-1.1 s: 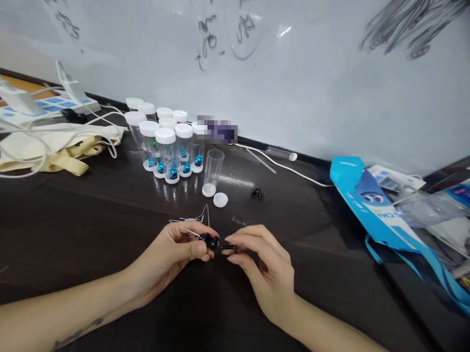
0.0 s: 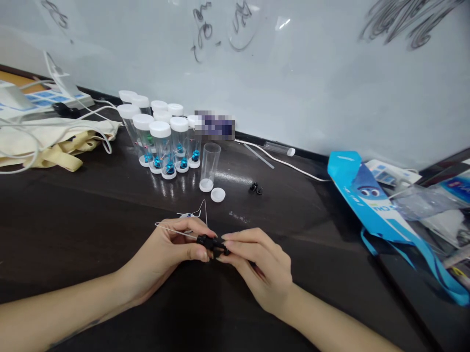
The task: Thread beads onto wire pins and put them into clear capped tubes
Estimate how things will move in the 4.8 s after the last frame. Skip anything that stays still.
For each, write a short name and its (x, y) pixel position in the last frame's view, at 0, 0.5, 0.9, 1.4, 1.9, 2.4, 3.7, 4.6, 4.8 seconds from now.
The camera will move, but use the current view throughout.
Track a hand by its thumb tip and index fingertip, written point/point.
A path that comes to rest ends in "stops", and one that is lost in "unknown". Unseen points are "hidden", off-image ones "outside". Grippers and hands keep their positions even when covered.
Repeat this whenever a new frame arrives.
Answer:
wire pin with black bead: (207, 242) (207, 243) (206, 243) (207, 242) (208, 242) (209, 245) (210, 240) (207, 231) (207, 235)
small black screw-on bead piece: (221, 246) (221, 246) (221, 246) (222, 246) (221, 244) (224, 247) (224, 243) (220, 233) (221, 237)
left hand: (214, 255)/(213, 237) (214, 255)/(213, 240) (212, 256)/(210, 241) (211, 253)/(211, 238) (212, 253)/(213, 237) (214, 254)/(215, 239) (214, 249)/(213, 235) (212, 241)/(210, 226) (212, 245)/(211, 229)
right hand: (227, 255)/(224, 249) (229, 255)/(223, 248) (226, 253)/(222, 247) (225, 252)/(222, 247) (224, 242)/(221, 237) (226, 235)/(228, 236) (239, 227)/(221, 245) (255, 229)/(219, 230) (252, 231)/(217, 253)

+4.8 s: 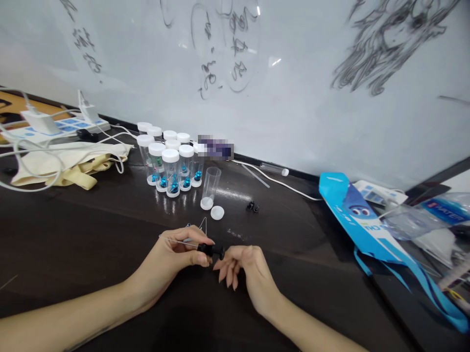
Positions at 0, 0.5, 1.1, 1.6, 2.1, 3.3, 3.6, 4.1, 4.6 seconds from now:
left hand: (212, 260)/(211, 245) (213, 261)/(214, 247) (213, 256)/(213, 244) (213, 259)/(213, 245) (213, 262)/(212, 247) (214, 270)/(214, 254) (215, 270)/(214, 254) (213, 262)/(212, 246) (215, 265)/(214, 250)
right hand: (247, 246)/(216, 269) (218, 261)/(216, 260) (220, 258)/(217, 245) (222, 255)/(221, 256) (221, 258)/(222, 257) (221, 262)/(222, 267) (220, 263)/(222, 268) (220, 258)/(222, 262) (219, 263)/(222, 263)

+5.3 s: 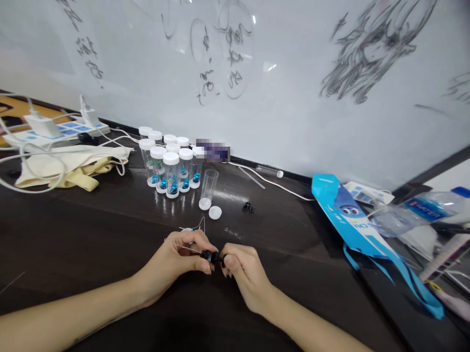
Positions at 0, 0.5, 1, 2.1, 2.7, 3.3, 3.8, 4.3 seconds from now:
left hand: (214, 269)/(215, 253) (215, 267)/(214, 252) (214, 269)/(215, 254) (213, 262)/(213, 248) (214, 263)/(214, 249) (213, 261)/(213, 248) (212, 255)/(213, 242) (212, 255)/(212, 242)
right hand: (228, 254)/(229, 276) (224, 259)/(224, 273) (224, 258)/(223, 274) (216, 264)/(223, 263) (215, 265)/(223, 264) (214, 263)/(223, 260) (222, 249)/(223, 259) (219, 253)/(223, 258)

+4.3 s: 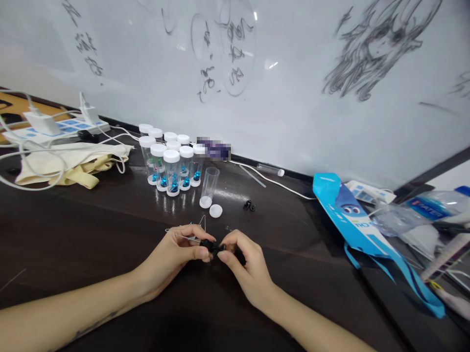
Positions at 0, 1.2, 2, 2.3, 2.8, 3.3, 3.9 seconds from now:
right hand: (220, 251)/(224, 257) (232, 250)/(225, 270) (218, 256)/(222, 254) (218, 257)/(221, 252) (219, 256)/(223, 262) (218, 257)/(222, 256) (219, 257)/(225, 269)

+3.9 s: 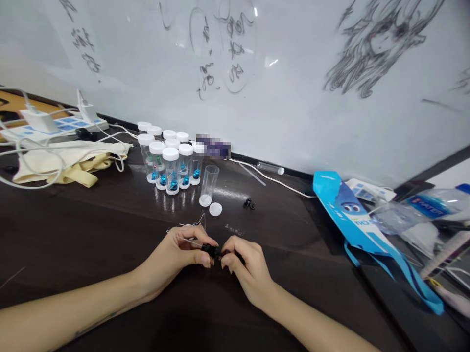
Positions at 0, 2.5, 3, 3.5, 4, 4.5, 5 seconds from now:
wire pin with black bead: (210, 250) (221, 224) (221, 224) (222, 226) (217, 233) (213, 239) (217, 243)
small black screw-on bead piece: (222, 254) (228, 228) (227, 227) (228, 229) (226, 235) (221, 241) (225, 245)
right hand: (219, 255)/(225, 267) (230, 227)/(228, 230) (230, 227)/(228, 230) (232, 229)/(230, 231) (228, 234)/(229, 239) (224, 241)/(221, 244) (218, 249)/(225, 246)

